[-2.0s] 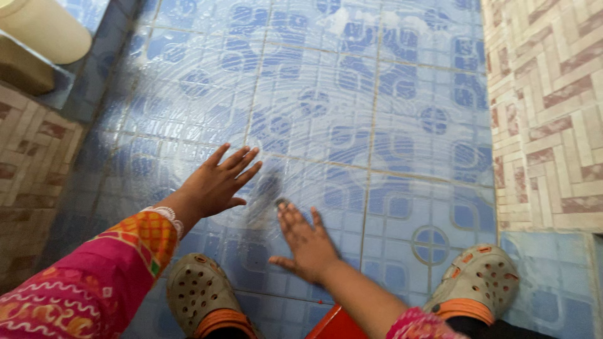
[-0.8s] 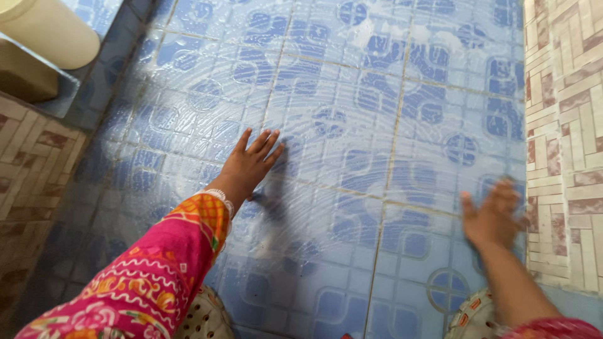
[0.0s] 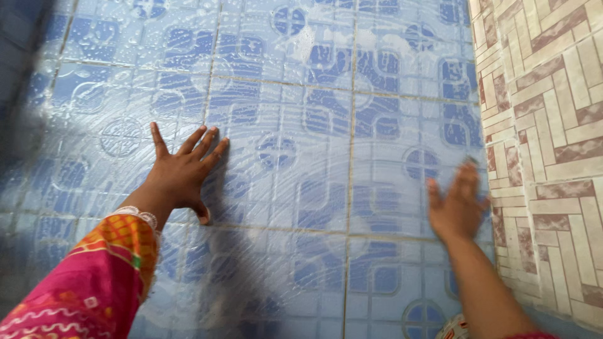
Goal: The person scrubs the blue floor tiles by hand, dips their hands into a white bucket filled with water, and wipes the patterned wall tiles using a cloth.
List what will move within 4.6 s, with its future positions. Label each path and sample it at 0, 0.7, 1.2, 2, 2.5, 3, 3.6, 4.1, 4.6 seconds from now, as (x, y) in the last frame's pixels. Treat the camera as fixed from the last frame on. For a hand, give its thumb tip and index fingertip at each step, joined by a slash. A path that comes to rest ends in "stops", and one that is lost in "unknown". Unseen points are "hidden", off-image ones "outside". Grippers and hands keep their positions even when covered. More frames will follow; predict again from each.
steel wool scrubber: (469, 165) (362, 87) (320, 63) (391, 102) (347, 152) (478, 207) (478, 87) (437, 120) (401, 108)
left hand: (200, 225)/(224, 141) (204, 204)/(223, 120) (214, 183)/(237, 99) (221, 173)/(248, 104) (228, 198)/(238, 125) (266, 194)/(304, 132) (262, 203)/(312, 140) (264, 172)/(302, 135) (254, 209)/(290, 142)
right hand: (429, 179)/(465, 162) (330, 121)/(360, 90) (288, 103)/(317, 67) (358, 147)/(388, 105) (320, 200)/(346, 158) (470, 230)/(473, 212) (473, 106)/(469, 92) (425, 150)/(427, 124) (403, 137)/(396, 115)

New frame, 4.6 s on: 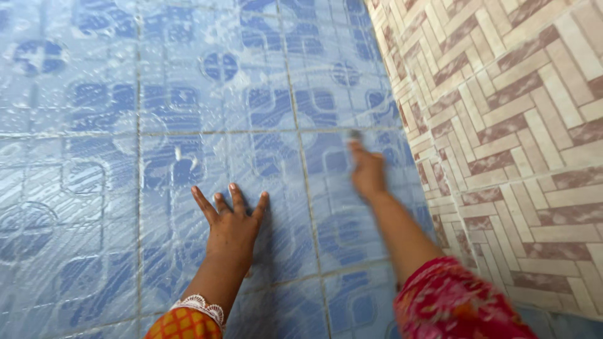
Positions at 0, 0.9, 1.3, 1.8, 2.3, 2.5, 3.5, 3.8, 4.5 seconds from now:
steel wool scrubber: (353, 137) (383, 249) (324, 277) (419, 279) outside outside (325, 261) (407, 282) hidden
left hand: (242, 270)/(265, 193) (238, 279)/(246, 212) (253, 279)/(221, 232) (256, 271)/(222, 224) (257, 276)/(224, 221) (258, 275)/(226, 222) (264, 280)/(231, 238) (248, 321)/(226, 288) unknown
right hand: (360, 161)/(350, 143) (382, 277)/(379, 258) (330, 297)/(325, 297) (413, 292)/(412, 281) outside (308, 315)/(306, 303) (334, 277)/(333, 265) (374, 256)/(377, 243) unknown

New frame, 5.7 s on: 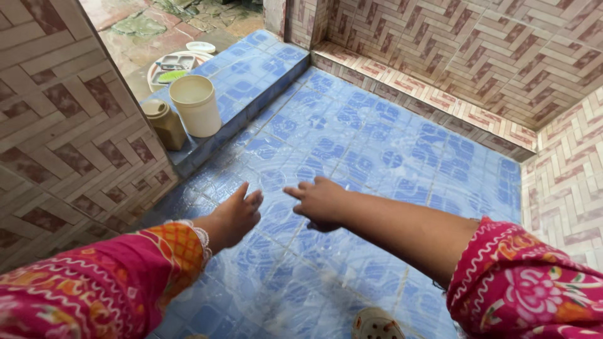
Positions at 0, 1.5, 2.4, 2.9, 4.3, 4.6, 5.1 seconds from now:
left hand: (245, 229)/(253, 210) (154, 310)/(162, 269) unknown
right hand: (316, 231)/(306, 214) (310, 255)/(292, 244) unknown

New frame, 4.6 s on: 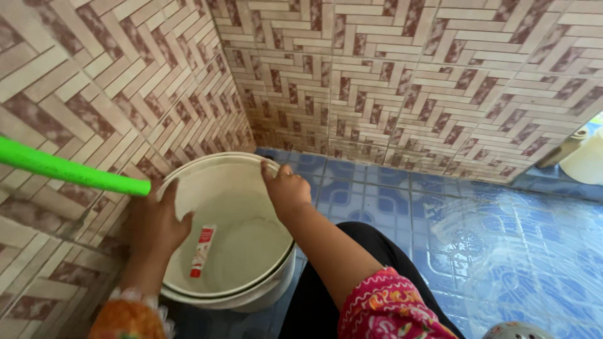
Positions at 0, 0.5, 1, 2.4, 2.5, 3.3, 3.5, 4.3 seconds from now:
large white plastic bucket: (226, 232) (329, 169) (401, 170) (492, 213) (484, 203) stops
left hand: (192, 215)/(176, 180) (301, 149)/(310, 113) (375, 155)/(391, 115) (448, 194)/(455, 159) (440, 202)/(458, 177) (477, 239)/(497, 240) (496, 240)/(517, 241) (450, 208)/(454, 202)
right hand: (284, 194)/(265, 162) (383, 161)/(383, 128) (462, 178)/(466, 140) (574, 232)/(577, 199) (546, 231)/(530, 203) (505, 231)/(505, 222) (504, 238)/(509, 230) (477, 249)/(470, 239)

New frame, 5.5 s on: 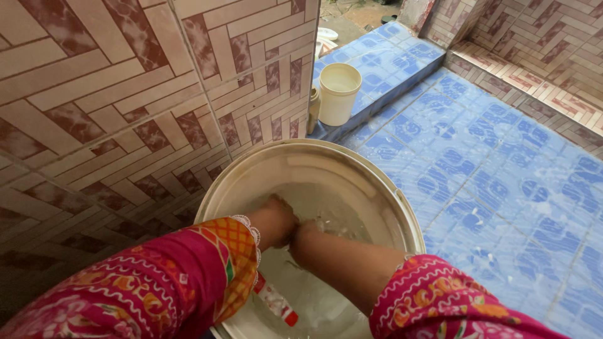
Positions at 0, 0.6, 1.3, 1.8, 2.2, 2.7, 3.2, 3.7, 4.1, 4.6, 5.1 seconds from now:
large white plastic bucket: (309, 245) (309, 245) (309, 245) (309, 245) (309, 245) (309, 245) (309, 245) (311, 250) (371, 197) (500, 147) (522, 81)
left hand: (280, 239)/(282, 229) (276, 240)/(278, 227) (298, 244)/(302, 235) (353, 254)/(343, 247) (349, 238)/(348, 233) (268, 243)/(292, 195) (295, 203)/(329, 175) (335, 177)/(361, 146) (405, 173)/(419, 133) (447, 173)/(463, 132) (517, 176)/(557, 126)
right hand: (301, 256)/(299, 254) (298, 252)/(295, 253) (349, 212)/(355, 210) (419, 225)/(448, 218) (418, 208)/(439, 197) (414, 189)/(431, 172) (337, 179)/(331, 126) (367, 179)/(364, 153) (445, 154)/(445, 136) (590, 133)/outside (567, 177)/(570, 151)

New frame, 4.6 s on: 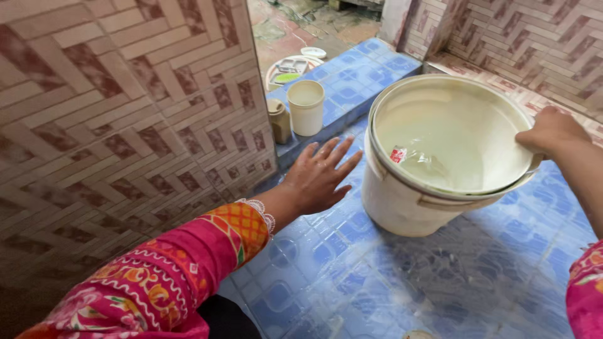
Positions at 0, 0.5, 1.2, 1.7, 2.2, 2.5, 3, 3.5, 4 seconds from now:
steel wool scrubber: hidden hidden hidden outside outside outside (509, 298) (509, 298) hidden
large white plastic bucket: (443, 155) (437, 95) (437, 95) (437, 95) (437, 95) (437, 95) (437, 95) (437, 95) (436, 86)
left hand: (350, 188)/(361, 150) (425, 187)/(446, 141) (392, 139)/(384, 86) (419, 222)/(410, 187) (483, 301)/(481, 262) (464, 289)/(461, 255) (455, 271)/(448, 236) (406, 144)/(424, 92) (415, 135)/(401, 81)
right hand: (521, 139)/(540, 124) (475, 186)/(476, 161) (451, 121)/(445, 89) (542, 260)/(560, 217) outside outside (521, 292)/(526, 290) (460, 146)/(455, 90) (459, 121)/(465, 106)

